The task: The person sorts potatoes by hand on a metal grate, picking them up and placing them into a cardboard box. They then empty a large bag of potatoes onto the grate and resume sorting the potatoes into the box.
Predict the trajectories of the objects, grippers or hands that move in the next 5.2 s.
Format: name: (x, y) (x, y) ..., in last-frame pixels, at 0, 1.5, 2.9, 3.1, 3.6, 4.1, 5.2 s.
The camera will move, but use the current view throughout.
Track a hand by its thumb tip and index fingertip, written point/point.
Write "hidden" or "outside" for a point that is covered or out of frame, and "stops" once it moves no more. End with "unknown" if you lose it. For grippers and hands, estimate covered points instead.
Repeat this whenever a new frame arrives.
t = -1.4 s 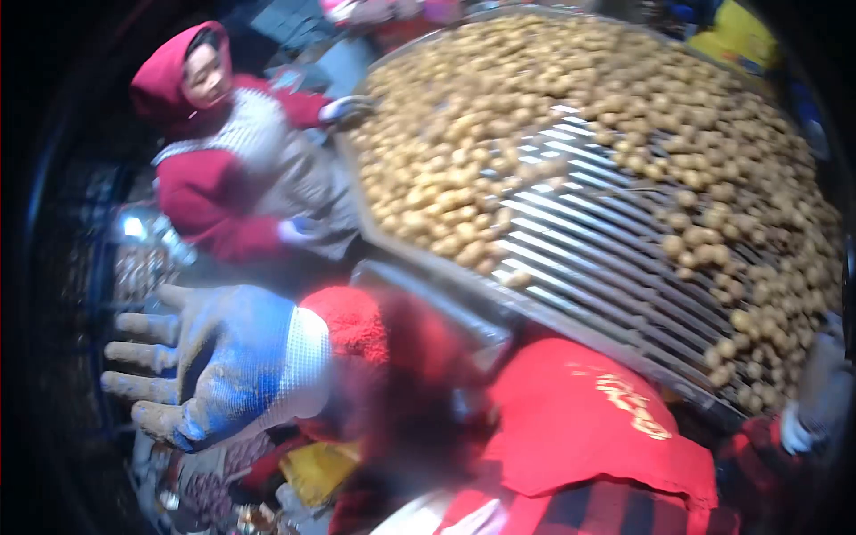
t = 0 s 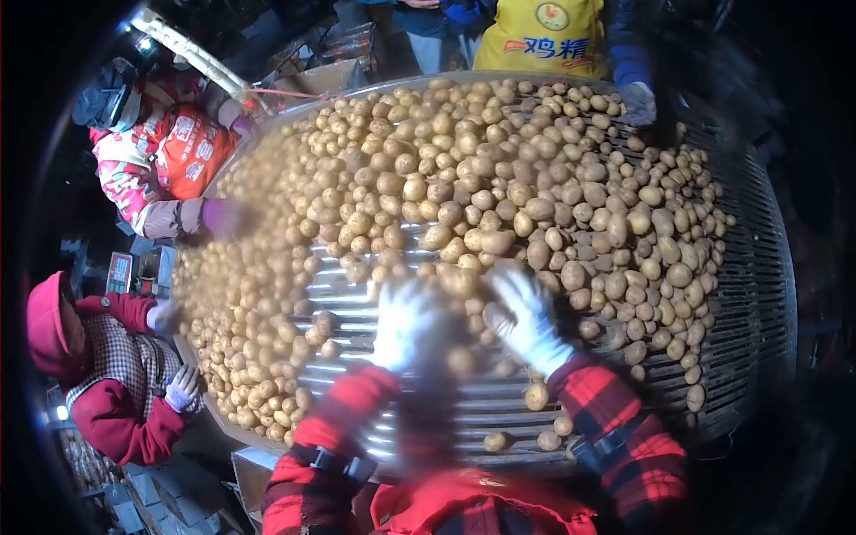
handful of potatoes: hidden hidden (510, 370) (505, 380) (507, 397) (512, 375) (536, 379)
left hand: (437, 326)/(453, 303) (408, 368)/(405, 327) (496, 357)/(517, 343) (498, 355)/(516, 353) (508, 372)/(514, 379) (530, 361)/(534, 327) (553, 388)/(562, 352)
right hand: (492, 305)/(497, 269) (414, 390)/(414, 343) (553, 306)/(561, 265) (596, 227)/(608, 205) (559, 201)/(565, 178) (621, 259)/(641, 230) (583, 367)/(586, 337)

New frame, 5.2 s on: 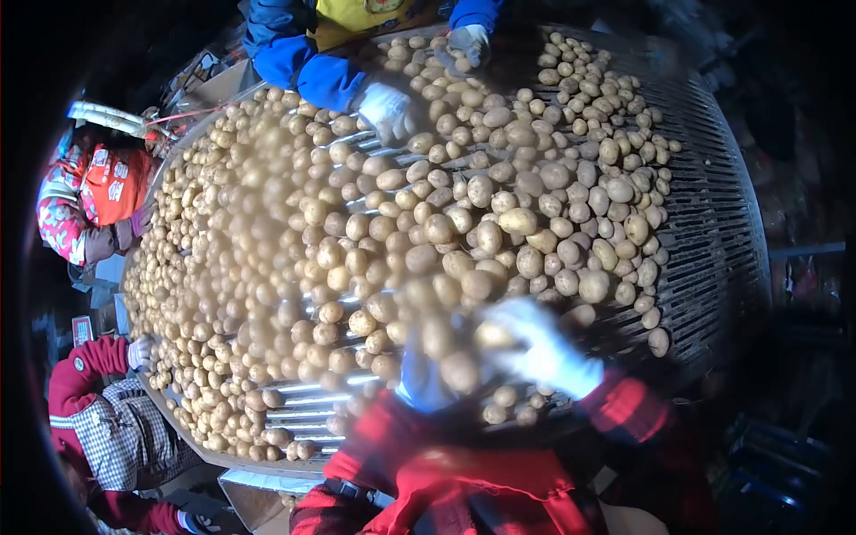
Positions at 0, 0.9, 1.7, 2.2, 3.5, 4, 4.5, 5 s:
handful of potatoes: (452, 358) (377, 382) (279, 531) hidden hidden hidden hidden hidden
pair of potatoes: hidden (461, 215) (305, 489) outside hidden hidden hidden hidden
left hand: (475, 364)/(476, 325) (392, 371)/(394, 351) (258, 529)/(264, 514) outside/(293, 533) (366, 502)/(372, 486) (376, 461)/(407, 445) (337, 458)/(353, 465) (330, 481)/(348, 456)
right hand: (498, 341)/(493, 307) (449, 241)/(455, 205) (303, 481)/(300, 480) outside (439, 461)/(426, 441) (428, 396)/(421, 371) (418, 403)/(392, 387) (341, 454)/(319, 442)

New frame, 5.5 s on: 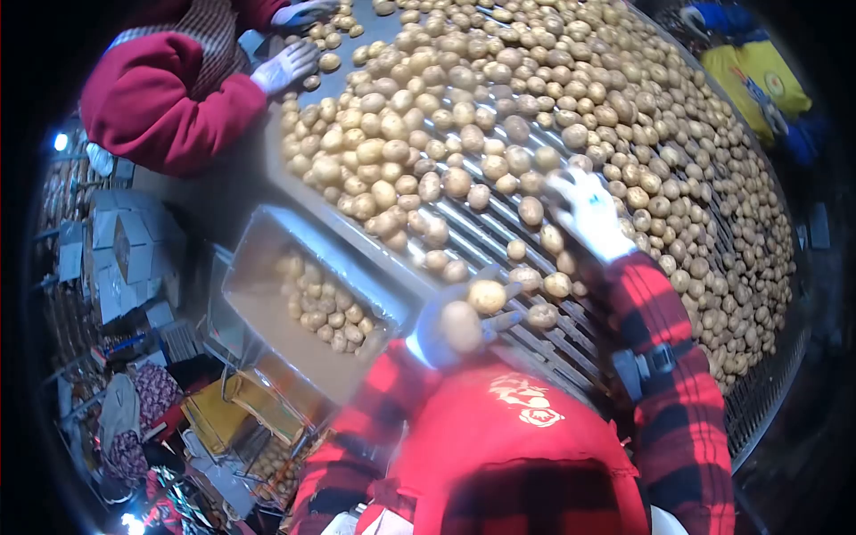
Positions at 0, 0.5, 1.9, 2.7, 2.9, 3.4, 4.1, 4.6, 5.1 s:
handful of potatoes: (469, 314) (330, 331) hidden hidden hidden hidden hidden hidden hidden
handful of potatoes: hidden hidden hidden hidden hidden (558, 372) (579, 350) (584, 353) (595, 332)
left hand: (475, 295)/(498, 272) (319, 336)/(333, 314) (557, 297)/(583, 276) (538, 270)/(558, 251) (522, 303)/(537, 287) (560, 342)/(572, 342) (599, 326)/(597, 341) (595, 342)/(603, 330) (596, 298)/(618, 316)
right hand: (560, 208)/(550, 183) (352, 334)/(349, 303) (556, 308)/(594, 285) (572, 362)/(586, 330) (599, 370)/(616, 346) (610, 357)/(621, 331) (693, 351)/(709, 347) (662, 310)/(676, 285) (643, 284)/(645, 254)

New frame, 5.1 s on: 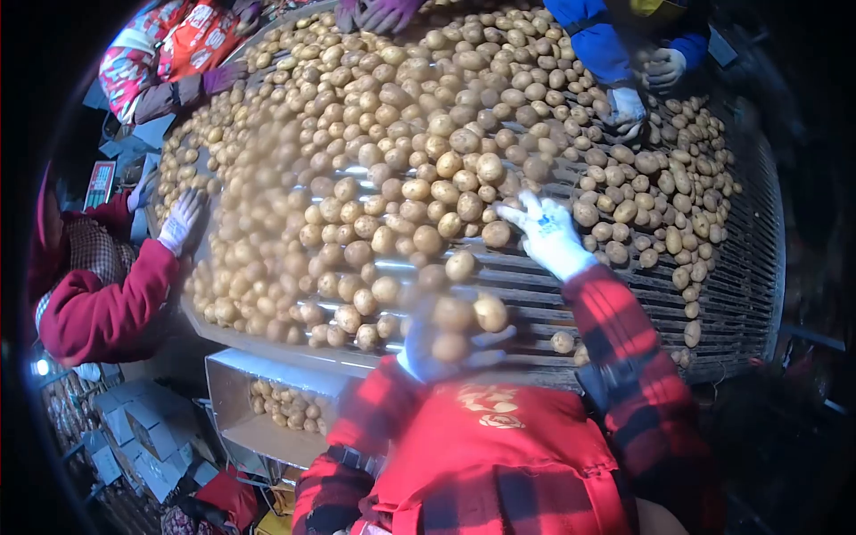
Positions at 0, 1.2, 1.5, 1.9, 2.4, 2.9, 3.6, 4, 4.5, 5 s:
handful of small potatoes: hidden hidden hidden hidden hidden hidden hidden hidden (382, 354) (366, 368)
left hand: (441, 293)/(483, 293) (290, 346)/(285, 325) (482, 295)/(487, 268) (466, 368)/(475, 345) (450, 322)/(466, 303) (422, 331)/(432, 300) (395, 343)/(403, 316) (381, 337)/(385, 300) (381, 353)/(390, 324) (348, 342)/(374, 330)
right hand: (519, 235)/(498, 207) (442, 281)/(439, 244) (500, 367)/(488, 338) (496, 244)/(487, 224) (476, 250)/(461, 244) (403, 220)/(388, 199) (393, 210)/(383, 210) (409, 289)/(389, 277) (374, 302)/(357, 290) (397, 264)/(397, 260)

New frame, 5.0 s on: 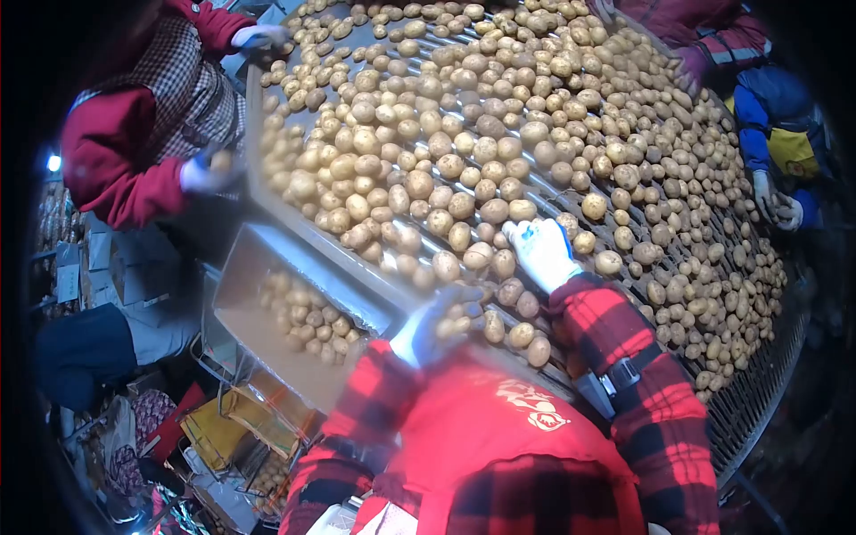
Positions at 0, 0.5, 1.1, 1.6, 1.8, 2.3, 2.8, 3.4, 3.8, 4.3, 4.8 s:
handful of small potatoes: (453, 325) (447, 316) (414, 286) (402, 298) (391, 305) (365, 296) (348, 327) (193, 353) hidden hidden hidden
left hand: (452, 291)/(480, 292) (446, 302)/(472, 278) (388, 264)/(411, 252) (374, 280)/(407, 258) (370, 290)/(396, 271) (343, 281)/(369, 261) (327, 307)/(347, 290) (195, 347)/(201, 342) (320, 307)/(328, 289) (206, 333)/(200, 338) (277, 385)/(273, 362)
right hand: (520, 243)/(518, 239) (493, 242)/(474, 230) (422, 218)/(413, 197) (416, 157)/(414, 153) (443, 175)/(439, 169) (496, 207)/(485, 198) (513, 223)/(497, 210) (543, 235)/(530, 218) (315, 341)/(303, 326) (433, 194)/(412, 172) (296, 402)/(268, 366)

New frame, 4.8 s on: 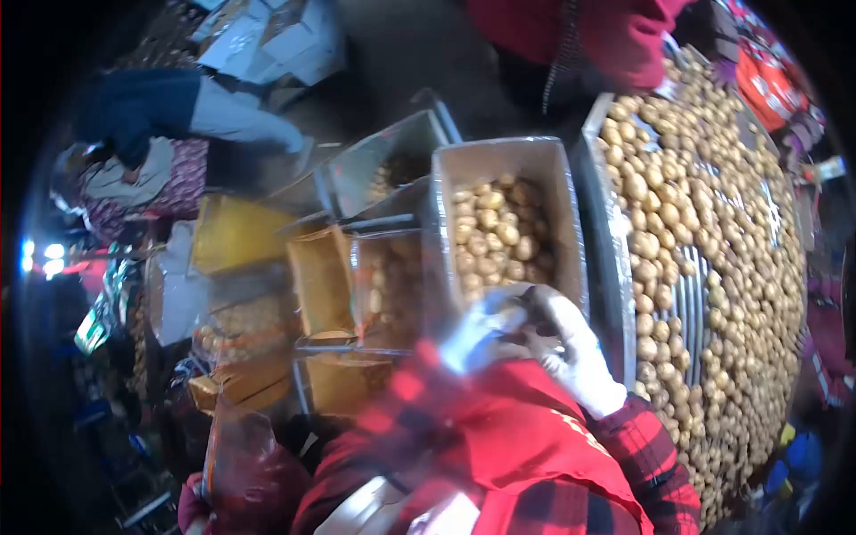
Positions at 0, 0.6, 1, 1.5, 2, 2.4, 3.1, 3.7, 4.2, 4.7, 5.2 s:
left hand: (519, 317)/(531, 293) (601, 311)/(622, 291) (676, 366)/(697, 348) (683, 344)/(709, 336) (728, 229)/(741, 218) (645, 287)/(668, 246) (711, 263)/(733, 256) (727, 346)/(739, 347) unknown
right hand: (532, 354)/(541, 299) (635, 455)/(675, 453) (657, 388)/(691, 382) (661, 358)/(694, 336) (717, 246)/(751, 237) (673, 361)/(692, 335) (718, 327)/(736, 315) (724, 359)/(750, 356) (709, 476)/(724, 473) (699, 496)/(712, 508) (704, 510)/(710, 518)

